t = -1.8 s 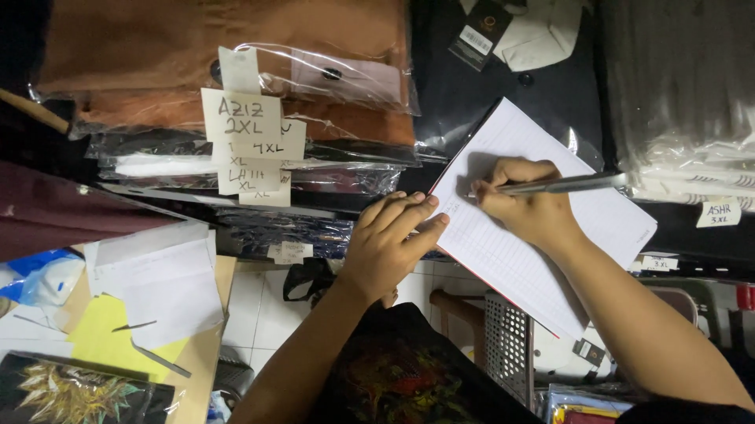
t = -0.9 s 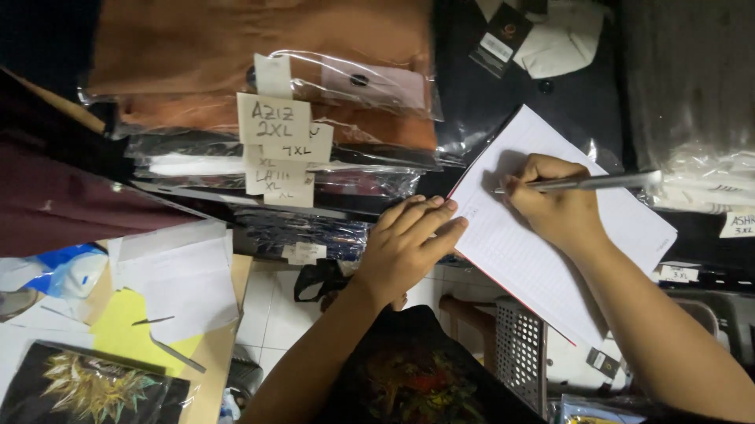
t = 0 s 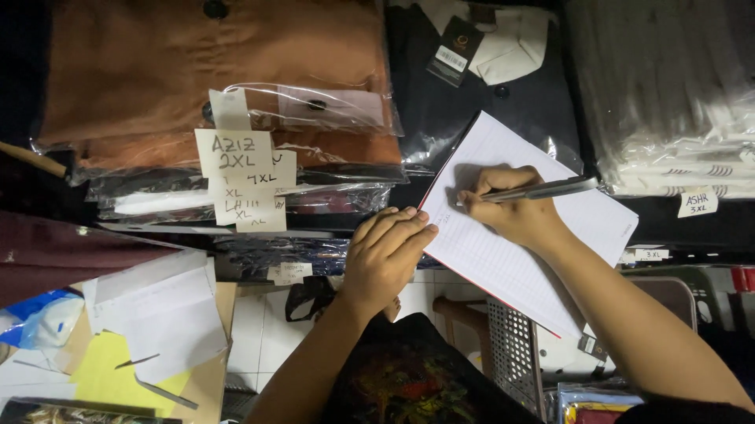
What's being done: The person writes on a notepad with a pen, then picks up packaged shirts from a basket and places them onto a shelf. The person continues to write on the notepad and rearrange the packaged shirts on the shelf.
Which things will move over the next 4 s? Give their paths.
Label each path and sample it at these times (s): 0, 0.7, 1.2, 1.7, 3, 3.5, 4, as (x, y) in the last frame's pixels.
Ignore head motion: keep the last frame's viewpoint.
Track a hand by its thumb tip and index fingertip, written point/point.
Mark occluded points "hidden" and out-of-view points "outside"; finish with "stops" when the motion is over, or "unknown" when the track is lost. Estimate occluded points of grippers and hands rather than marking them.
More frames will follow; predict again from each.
silver pen: (531, 192) (561, 172) (564, 173) (597, 365) (572, 345) (589, 391) (563, 319)
white lined notepad with red edge: (527, 227) (528, 226) (531, 233) (538, 237) hidden hidden (556, 240)
right hand: (456, 194)/(482, 211) (493, 180)/(506, 193) (501, 164)/(502, 176) (562, 304)/(577, 274) (562, 333)/(584, 359) (585, 380)/(597, 387) (558, 319)/(593, 337)

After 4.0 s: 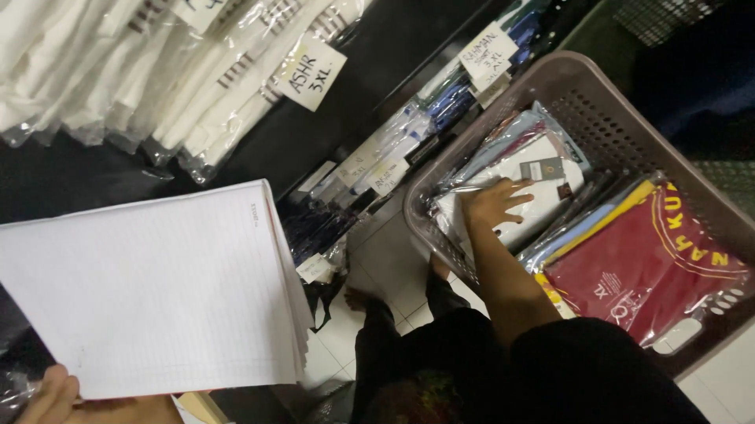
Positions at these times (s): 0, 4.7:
silver pen: (470, 188) (743, 383)
white lined notepad with red edge: (159, 294) (172, 206)
bundle of packaged white shirts: (510, 200) (689, 294)
right hand: (464, 194)/(510, 182) (745, 359)/(752, 405)

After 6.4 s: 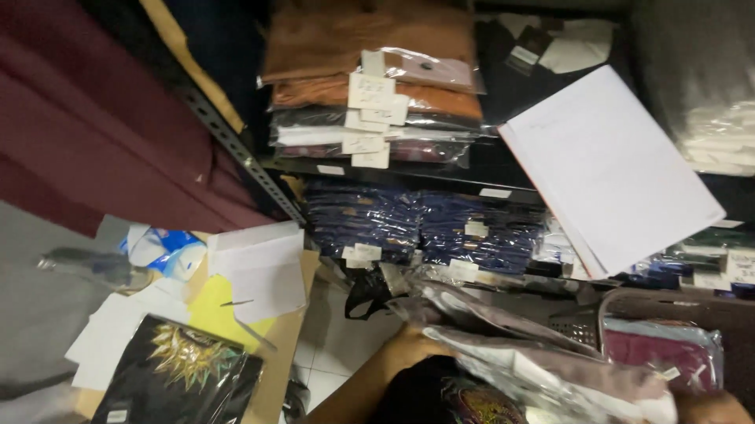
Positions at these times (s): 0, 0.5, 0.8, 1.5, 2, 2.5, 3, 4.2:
silver pen: hidden (537, 372) (478, 342) (425, 140) (434, 52) (421, 140) (404, 169) (394, 177)
bundle of packaged white shirts: (543, 365) (409, 309) (360, 304) (328, 308) (330, 307) (337, 301) (328, 297) (212, 336)
stack of packaged shirts with brown top: (372, 53) (372, 53) (372, 53) (363, 62) (353, 11) (337, 32) (316, 73) (316, 73)
left hand: (453, 354)/(453, 328) (374, 320)/(352, 307) (335, 321)/(332, 308) (310, 322)/(304, 295) (316, 321)/(308, 295) (323, 317)/(311, 288) (312, 307)/(300, 284) (166, 349)/(177, 341)

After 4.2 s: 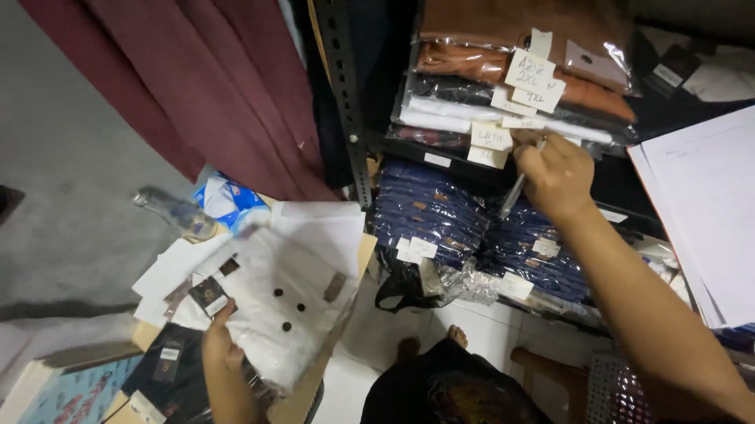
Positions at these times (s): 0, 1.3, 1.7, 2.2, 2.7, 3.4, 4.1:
silver pen: (520, 181) (570, 156) (556, 135) hidden hidden (725, 226) outside
white lined notepad with red edge: (714, 206) (714, 206) (714, 206) (714, 206) (714, 206) (733, 261) (751, 284)
bundle of packaged white shirts: (277, 300) (290, 218) stops
single packaged white shirt: (484, 125) (516, 89) (502, 60) (693, 250) (703, 188) (720, 77) (751, 64)
stack of packaged shirts with brown top: (519, 47) outside outside outside (516, 11) (510, 24) (510, 24)
left hand: (235, 303)/(243, 298) (511, 12)/outside outside (491, 6)/outside (476, 44)/(492, 18) (461, 141)/(481, 80) (691, 165)/(750, 125)
right hand: (526, 141)/(526, 159) (545, 116)/(569, 99) (557, 112)/(564, 108) outside unknown

